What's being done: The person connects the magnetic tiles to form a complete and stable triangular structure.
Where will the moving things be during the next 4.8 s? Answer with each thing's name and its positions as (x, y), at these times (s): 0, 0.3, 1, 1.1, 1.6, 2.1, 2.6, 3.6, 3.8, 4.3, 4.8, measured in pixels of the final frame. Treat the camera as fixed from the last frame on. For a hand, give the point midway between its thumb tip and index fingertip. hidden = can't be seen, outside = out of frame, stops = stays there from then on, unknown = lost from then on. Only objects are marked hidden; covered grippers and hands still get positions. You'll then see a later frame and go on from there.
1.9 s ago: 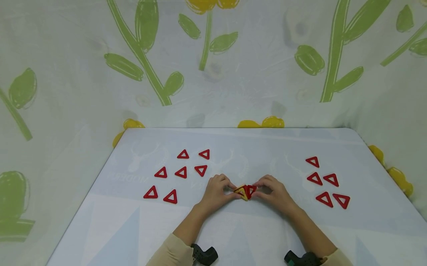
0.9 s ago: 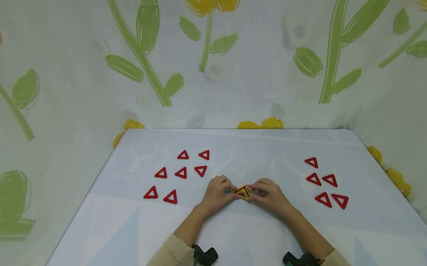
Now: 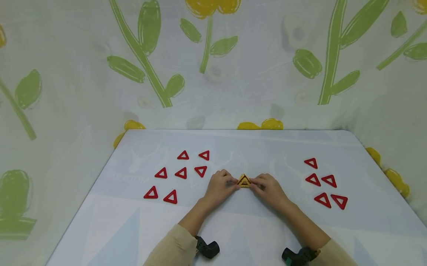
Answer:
yellow and red magnetic tile pyramid: (244, 181) (244, 178) (245, 168) (245, 166) (245, 159) (246, 152) stops
left hand: (238, 185) (238, 181) (239, 171) (239, 170) (239, 162) (240, 155) (239, 154) (229, 164) (221, 164) (204, 166) (200, 169)
right hand: (249, 185) (249, 182) (250, 172) (250, 170) (250, 163) (251, 156) (251, 156) (269, 173) (275, 177) (294, 183) (312, 189)

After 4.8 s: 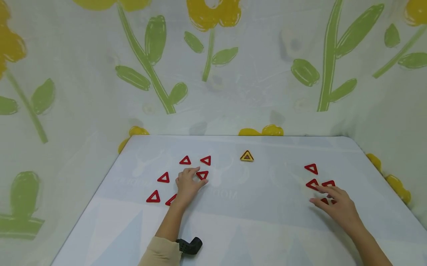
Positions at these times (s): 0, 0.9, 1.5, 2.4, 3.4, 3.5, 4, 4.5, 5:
red triangular magnetic tile: (203, 175) (204, 176) (209, 178) (219, 184) (223, 187) (222, 187) (223, 188) (229, 189) (234, 189)
red triangular magnetic tile: (324, 201) (320, 204) (314, 205) (301, 203) (283, 200) (282, 200) (277, 199) (269, 196) (263, 194)
left hand: (202, 174) (202, 177) (206, 179) (216, 185) (219, 188) (219, 188) (221, 189) (225, 190) (231, 190)
right hand: (312, 195) (320, 205) (315, 208) (301, 206) (284, 202) (283, 202) (277, 201) (269, 198) (263, 196)

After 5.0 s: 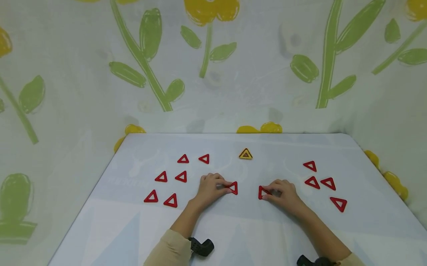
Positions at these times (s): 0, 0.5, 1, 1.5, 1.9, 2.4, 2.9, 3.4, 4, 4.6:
red triangular magnetic tile: (233, 188) (235, 188) (239, 187) (243, 188) stops
red triangular magnetic tile: (263, 193) (259, 192) (255, 190) (252, 189) stops
left hand: (230, 189) (232, 189) (236, 188) (240, 188) (240, 188) (239, 188) (230, 185) (212, 165) (206, 158) (210, 165)
right hand: (262, 195) (258, 193) (254, 191) stops

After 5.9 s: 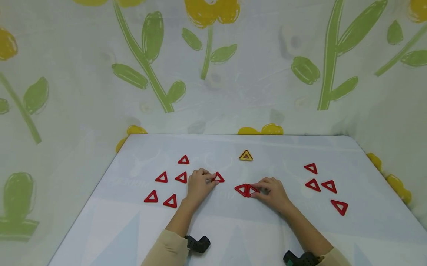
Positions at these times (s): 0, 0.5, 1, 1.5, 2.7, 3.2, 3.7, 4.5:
red triangular magnetic tile: (218, 178) (220, 182) (224, 188) (228, 193) (237, 196) stops
left hand: (215, 179) (217, 183) (221, 189) (226, 194) (235, 198) (234, 198) (221, 196) (190, 191)

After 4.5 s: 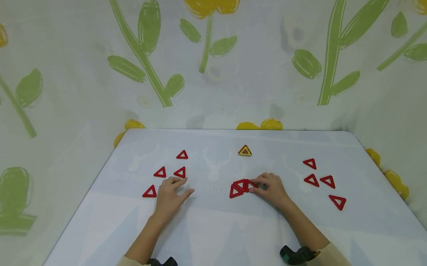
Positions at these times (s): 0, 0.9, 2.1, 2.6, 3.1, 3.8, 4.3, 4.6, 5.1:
red triangular magnetic tile: hidden (170, 195) (182, 194) (190, 193) (196, 192) (208, 189) (215, 185) (219, 183) (226, 178)
left hand: (189, 186) (169, 195) (182, 196) (190, 195) (197, 193) (209, 190) (216, 186) (220, 183) (227, 179)

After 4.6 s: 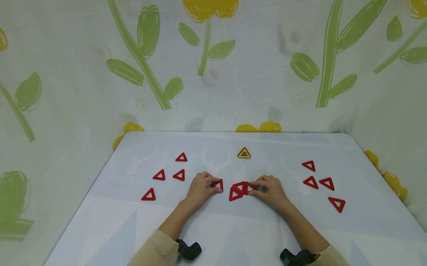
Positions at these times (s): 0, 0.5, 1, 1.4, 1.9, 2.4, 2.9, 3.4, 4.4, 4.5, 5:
red triangular magnetic tile: (235, 194) (235, 194) (235, 196) (236, 197) (240, 199) (243, 200) stops
red triangular magnetic tile: (218, 185) (226, 180) (230, 180) (232, 182) (231, 185) (232, 186) (233, 186) (235, 184) stops
left hand: (219, 186) (227, 182) (231, 181) (232, 183) (232, 187) (235, 187) (236, 186) (233, 186) (231, 186) (231, 186) (234, 189)

